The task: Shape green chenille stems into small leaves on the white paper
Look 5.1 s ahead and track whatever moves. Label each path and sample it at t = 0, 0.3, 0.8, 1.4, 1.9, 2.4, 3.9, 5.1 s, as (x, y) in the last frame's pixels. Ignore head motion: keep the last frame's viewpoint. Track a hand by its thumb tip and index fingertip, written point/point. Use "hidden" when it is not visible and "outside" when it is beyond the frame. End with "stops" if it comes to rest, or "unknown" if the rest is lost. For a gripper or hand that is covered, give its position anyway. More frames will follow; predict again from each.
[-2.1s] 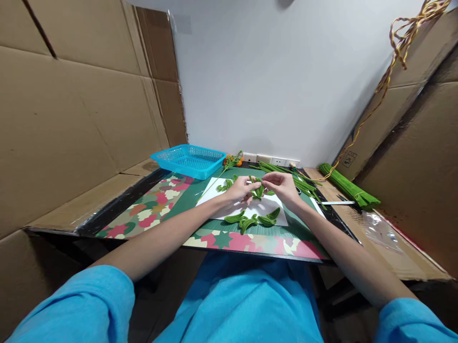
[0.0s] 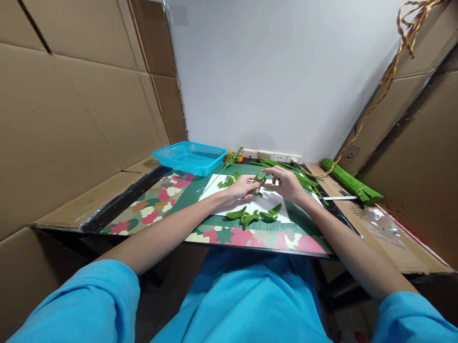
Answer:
right hand: (264, 185)/(261, 173) (270, 181)/(259, 170) (268, 180)/(265, 179) (268, 182)/(264, 182) (266, 184)/(266, 186) (266, 182)/(264, 182) (264, 186)/(265, 188) (262, 182)/(264, 179)

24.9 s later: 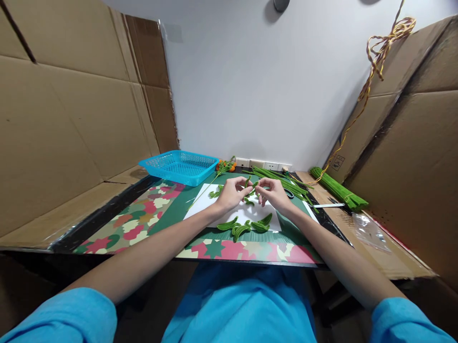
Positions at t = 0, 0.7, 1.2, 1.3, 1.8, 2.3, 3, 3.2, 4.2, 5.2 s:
left hand: (257, 187)/(253, 187) (257, 185)/(251, 189) (251, 188)/(253, 189) (247, 190)/(254, 190) (250, 195)/(254, 194) (257, 195)/(254, 197) (258, 191)/(250, 199) (256, 189)/(249, 195) (254, 192)/(250, 196) (261, 195)/(257, 199)

